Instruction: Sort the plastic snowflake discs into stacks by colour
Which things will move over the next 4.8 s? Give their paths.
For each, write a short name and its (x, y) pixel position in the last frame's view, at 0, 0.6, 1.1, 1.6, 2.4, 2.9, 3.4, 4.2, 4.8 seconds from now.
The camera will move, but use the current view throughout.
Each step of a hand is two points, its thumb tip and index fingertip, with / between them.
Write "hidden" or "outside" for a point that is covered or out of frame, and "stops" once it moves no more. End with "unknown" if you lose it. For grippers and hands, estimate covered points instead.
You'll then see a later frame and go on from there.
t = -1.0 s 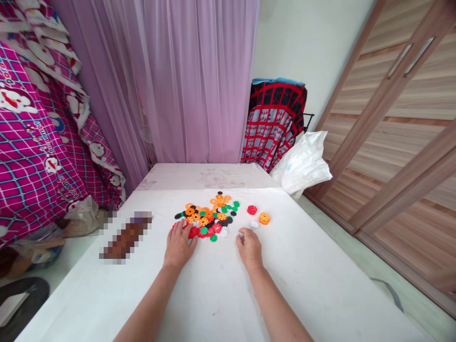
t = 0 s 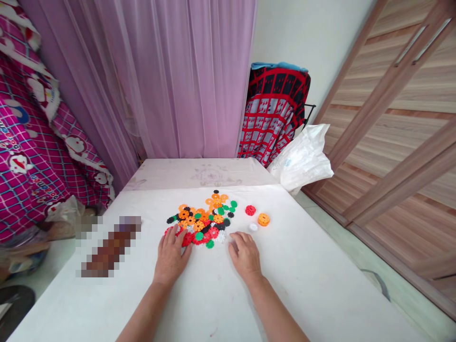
white snowflake disc: (231, 239) (234, 243) (240, 237) (238, 237) (245, 236) (241, 236) (240, 235) hidden hidden
red snowflake disc: (214, 232) (214, 232) (214, 232) (214, 232) (214, 232) (214, 232) (214, 232) (214, 233) (226, 223)
right hand: (233, 243)/(230, 237) (236, 245)/(233, 240) (240, 235)/(237, 231) (236, 237)/(233, 233) (242, 239)/(243, 234) (239, 238)/(239, 234) (243, 240)/(240, 237) (215, 237)/(214, 230) (228, 226)/(230, 213)

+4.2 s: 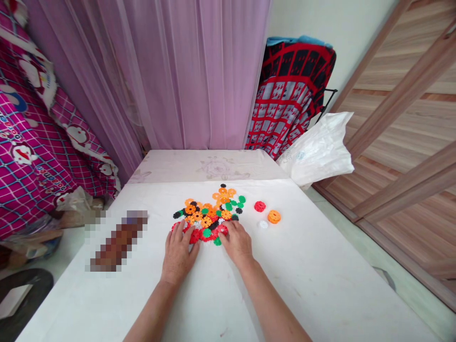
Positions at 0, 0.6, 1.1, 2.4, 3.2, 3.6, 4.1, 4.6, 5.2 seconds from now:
red snowflake disc: (222, 230) (235, 220) (262, 204) stops
left hand: (195, 240)/(193, 228) (195, 240)/(193, 227) (195, 240)/(193, 228) (194, 240)/(192, 227) (192, 239)/(195, 229) (186, 244)/(187, 234) (175, 240)/(179, 234) stops
right hand: (222, 233)/(221, 226) (236, 222)/(238, 209) (263, 207)/(262, 196) (209, 237)/(209, 228) (204, 231)/(199, 228) (210, 232)/(205, 231) (193, 245)/(192, 239) (199, 237)/(197, 235) (203, 243)/(200, 233)

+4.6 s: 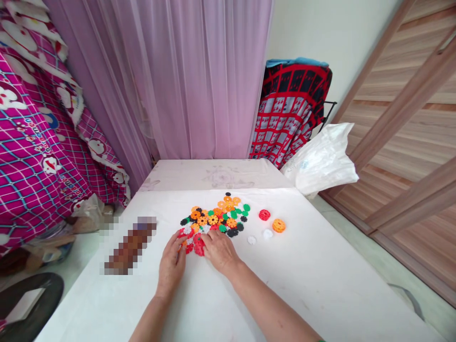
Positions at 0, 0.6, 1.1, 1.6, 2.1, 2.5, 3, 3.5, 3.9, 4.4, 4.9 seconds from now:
red snowflake disc: hidden (207, 248) (267, 211) (265, 213) stops
red snowflake disc: hidden hidden (219, 240) (219, 240) (219, 240) (219, 240) (219, 240) (219, 240) (219, 240) (219, 240) (233, 225)
right hand: (205, 244)/(203, 242) (209, 250)/(206, 240) (268, 214)/(265, 203) (266, 215)/(262, 207) (263, 214)/(261, 211) (262, 217)/(260, 212) (265, 212)/(263, 206) (279, 231)/(273, 222) (281, 231)/(275, 226) (224, 243)/(223, 244) (235, 230)/(234, 223)

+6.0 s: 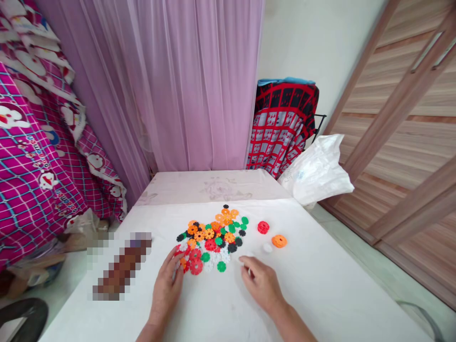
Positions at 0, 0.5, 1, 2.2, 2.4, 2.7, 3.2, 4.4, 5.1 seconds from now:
red snowflake disc: hidden hidden hidden (203, 256) (223, 244) (251, 234) hidden hidden hidden
red snowflake disc: hidden hidden hidden hidden hidden hidden hidden (242, 231) (253, 234)
left hand: (179, 266)/(183, 255) (180, 265)/(184, 251) (188, 274)/(187, 257) (180, 266)/(179, 255) (180, 267)/(179, 255) (179, 266)/(179, 255) (192, 271)/(184, 249) (181, 254)/(181, 243) (181, 254)/(182, 244)
right hand: (247, 264)/(239, 258) (236, 269)/(232, 253) (236, 272)/(230, 265) (203, 259)/(203, 253) (223, 247)/(221, 236) (254, 237)/(248, 231) (235, 247)/(235, 236) (242, 236)/(239, 227) (255, 236)/(250, 229)

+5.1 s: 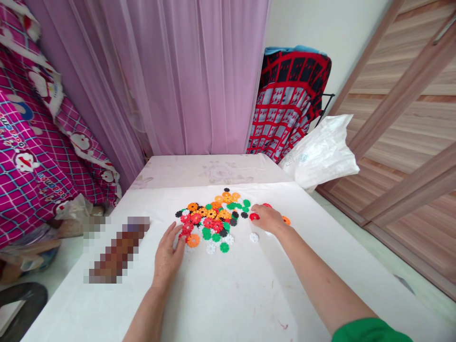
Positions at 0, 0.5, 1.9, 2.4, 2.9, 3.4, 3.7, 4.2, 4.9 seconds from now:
red snowflake disc: hidden hidden (226, 218) (223, 215) (255, 207) (254, 217) (253, 217) (256, 217) hidden
red snowflake disc: hidden hidden hidden hidden hidden hidden hidden (222, 220) (253, 214)
right hand: (256, 218)/(252, 212) (252, 217)/(249, 219) (231, 217)/(224, 216) (224, 219)/(222, 212) (254, 212)/(251, 202) (256, 219)/(254, 218) (256, 219)/(252, 217) (226, 225)/(226, 221) (254, 216)/(252, 212)

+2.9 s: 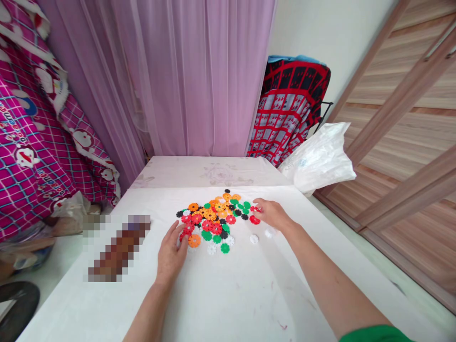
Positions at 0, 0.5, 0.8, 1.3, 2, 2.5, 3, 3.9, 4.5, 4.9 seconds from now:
red snowflake disc: (256, 209) (254, 218) (253, 218) (256, 218) hidden hidden hidden hidden hidden hidden
red snowflake disc: hidden hidden hidden (223, 221) (254, 216) (255, 217) (256, 218) (257, 219) hidden hidden
red snowflake disc: (231, 219) (231, 219) (231, 219) (231, 219) (231, 219) (231, 219) (231, 219) (230, 219) (233, 217) (255, 215)
right hand: (254, 213)/(251, 204) (256, 221)/(254, 219) (256, 221)/(252, 219) (227, 226)/(227, 222) (254, 218)/(252, 213) (257, 219)/(255, 217) (252, 217)/(248, 219) (229, 224)/(231, 218) (235, 221)/(234, 213) (257, 218)/(254, 209)

